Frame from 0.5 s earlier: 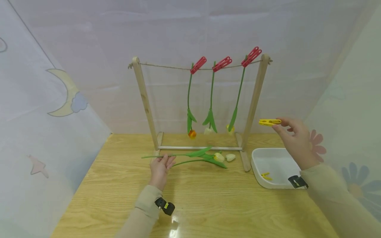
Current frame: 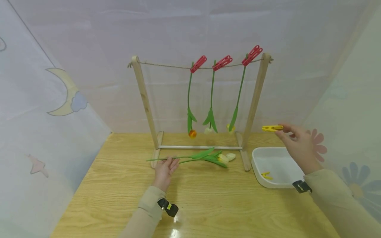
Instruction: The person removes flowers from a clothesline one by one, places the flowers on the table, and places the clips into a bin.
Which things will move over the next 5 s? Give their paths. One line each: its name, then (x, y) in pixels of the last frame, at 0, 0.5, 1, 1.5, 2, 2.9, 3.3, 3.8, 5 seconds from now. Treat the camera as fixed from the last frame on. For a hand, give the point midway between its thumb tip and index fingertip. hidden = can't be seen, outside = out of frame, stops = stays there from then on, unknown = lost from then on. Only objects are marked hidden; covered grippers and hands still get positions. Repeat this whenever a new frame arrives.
yellow artificial tulip: (190, 157) (195, 160) (199, 163) (203, 164) stops
yellow clothespin: (272, 128) (270, 136) (272, 140) (271, 144) (270, 147) (264, 155) (261, 159) (259, 161) (261, 167)
left hand: (175, 157) (180, 160) (186, 163) (188, 165) (189, 166) (191, 167) (191, 168) (190, 166) (183, 169)
right hand: (283, 129) (280, 136) (280, 141) (280, 144) (276, 147) (270, 155) (267, 158) (265, 161) (270, 161)

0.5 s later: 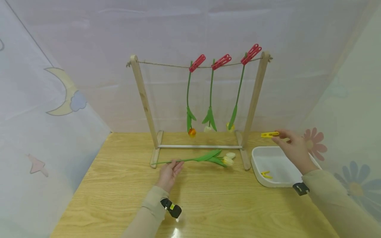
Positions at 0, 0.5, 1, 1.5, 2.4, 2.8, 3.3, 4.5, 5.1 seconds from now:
yellow artificial tulip: (194, 159) (199, 162) (202, 163) stops
yellow clothespin: (270, 135) (272, 140) (271, 144) (269, 147) (263, 154) (260, 158) (259, 160) (260, 166) (260, 166)
left hand: (180, 160) (185, 162) (188, 164) (188, 166) (191, 167) (191, 167) (190, 165) (183, 168) (179, 167)
right hand: (279, 135) (280, 140) (279, 143) (276, 146) (270, 155) (266, 158) (265, 160) (269, 161) (271, 156)

